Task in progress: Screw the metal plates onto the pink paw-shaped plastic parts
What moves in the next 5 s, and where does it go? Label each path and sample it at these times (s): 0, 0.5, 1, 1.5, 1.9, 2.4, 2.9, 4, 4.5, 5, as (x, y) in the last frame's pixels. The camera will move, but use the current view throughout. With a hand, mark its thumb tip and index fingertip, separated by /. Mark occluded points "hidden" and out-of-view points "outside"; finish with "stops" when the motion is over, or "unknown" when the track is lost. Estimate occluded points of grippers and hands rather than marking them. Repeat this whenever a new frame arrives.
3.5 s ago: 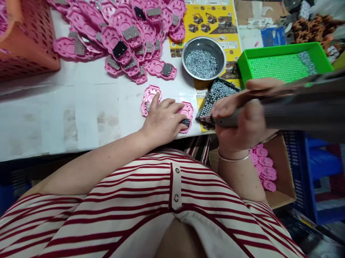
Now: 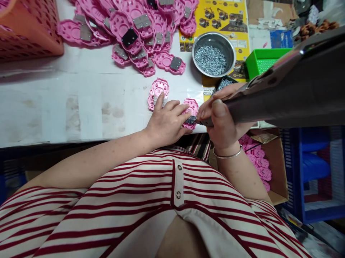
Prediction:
gray electric screwdriver: (280, 100) (320, 122) (312, 119) (314, 129) (277, 112) (271, 108) (273, 103) (290, 117) (271, 94) (267, 83)
right hand: (209, 108)/(208, 92) (291, 108)/(293, 90) (275, 107)/(277, 96) (320, 115)/(315, 100) (234, 113)/(240, 88) (214, 112)/(224, 91) (219, 105)/(222, 84) (266, 107)/(264, 85) (224, 94)/(231, 74) unknown

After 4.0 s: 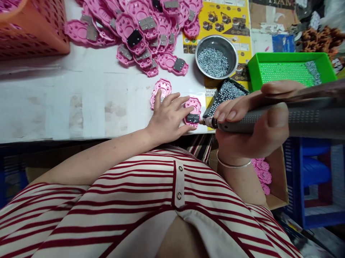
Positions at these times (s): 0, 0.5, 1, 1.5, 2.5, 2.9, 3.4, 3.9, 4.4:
gray electric screwdriver: (291, 118) (272, 96) (269, 85) (266, 76) (297, 132) (301, 135) (302, 138) (301, 138) (323, 131)
pink paw-shaped part with silver plate: (161, 93) (161, 93) (161, 93) (161, 93) (163, 94) (183, 107) (181, 108) (181, 108) (191, 115)
left hand: (195, 126)/(194, 114) (192, 126)/(191, 114) (192, 124)/(193, 112) (192, 123)/(193, 111) (163, 105)/(163, 94) (190, 113)/(182, 111) (179, 111)/(176, 108) (182, 113)/(181, 111) (188, 120)/(189, 117)
right hand: (267, 109)/(265, 87) (226, 95)/(233, 76) unknown

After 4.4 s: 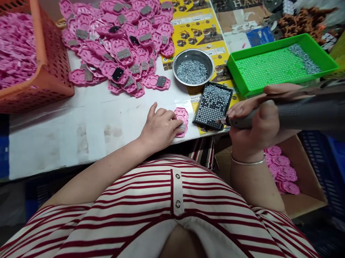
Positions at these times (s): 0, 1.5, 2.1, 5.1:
gray electric screwdriver: (291, 115) (313, 119) outside (279, 141)
pink paw-shaped part with silver plate: (181, 122) (198, 142) (204, 155) (200, 152)
left hand: (180, 127)/(181, 124) (184, 137)/(186, 132) (188, 146)/(185, 146) unknown
right hand: (259, 102)/(262, 89) (279, 116)/(237, 115) unknown

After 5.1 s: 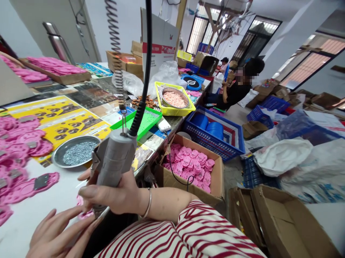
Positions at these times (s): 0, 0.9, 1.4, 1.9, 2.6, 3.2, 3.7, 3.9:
gray electric screwdriver: (115, 163) (109, 166) (115, 170) (103, 164) (85, 166) (81, 165) (76, 166) (76, 166)
pink paw-shaped part with silver plate: (86, 206) (86, 206) (86, 206) (86, 206) (86, 206) (47, 203) (51, 201) (51, 201)
right hand: (54, 208)/(77, 179) (52, 210)/(78, 184) (65, 217)/(88, 179) (57, 200)/(93, 186) (53, 178)/(65, 162) (61, 170)/(68, 156) (54, 170)/(62, 158) (56, 167)/(63, 159)

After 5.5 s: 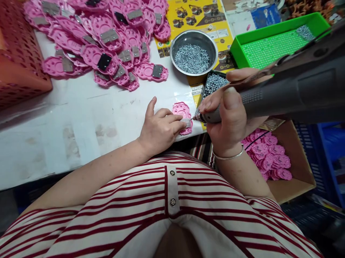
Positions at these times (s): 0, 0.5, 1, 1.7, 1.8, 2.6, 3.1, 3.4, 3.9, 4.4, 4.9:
gray electric screwdriver: (275, 97) (271, 90) (272, 90) (264, 104) (264, 104) (261, 98) (270, 113) (275, 115) (272, 118) (269, 112) (264, 109)
left hand: (185, 124)/(185, 125) (185, 123)/(186, 125) (185, 123)/(186, 125) (186, 124)/(186, 124) (186, 124)/(186, 124) (183, 123)/(187, 116) (190, 127)/(186, 128) (187, 127)/(184, 129) (187, 127)/(183, 129) (188, 131)/(183, 118) (186, 126)/(185, 122)
right hand: (204, 96)/(222, 73) (200, 93)/(211, 79) (214, 96)/(215, 74) (213, 115)/(217, 84) (213, 114)/(219, 84) (212, 104)/(212, 81) (241, 109)/(236, 82) (245, 113)/(239, 80) (241, 118)/(230, 85) (249, 95)/(246, 82) (224, 100)/(225, 81)

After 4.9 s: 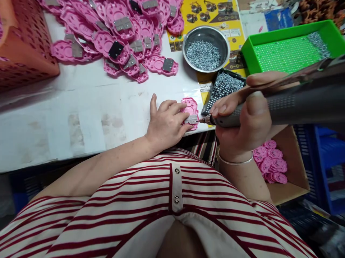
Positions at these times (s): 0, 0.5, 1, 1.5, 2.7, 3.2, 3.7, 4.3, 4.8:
gray electric screwdriver: (286, 106) (278, 101) (306, 100) (339, 98) outside (324, 114) (287, 123) (272, 105) (266, 97)
left hand: (192, 123)/(191, 119) (191, 120)/(190, 119) (190, 121)/(188, 116) (190, 122)/(189, 118) (192, 123)/(189, 114) (202, 131)/(201, 130) (199, 131)/(198, 128) (194, 128)/(193, 115) (193, 128)/(192, 115)
right hand: (245, 96)/(246, 78) (231, 105)/(236, 81) unknown

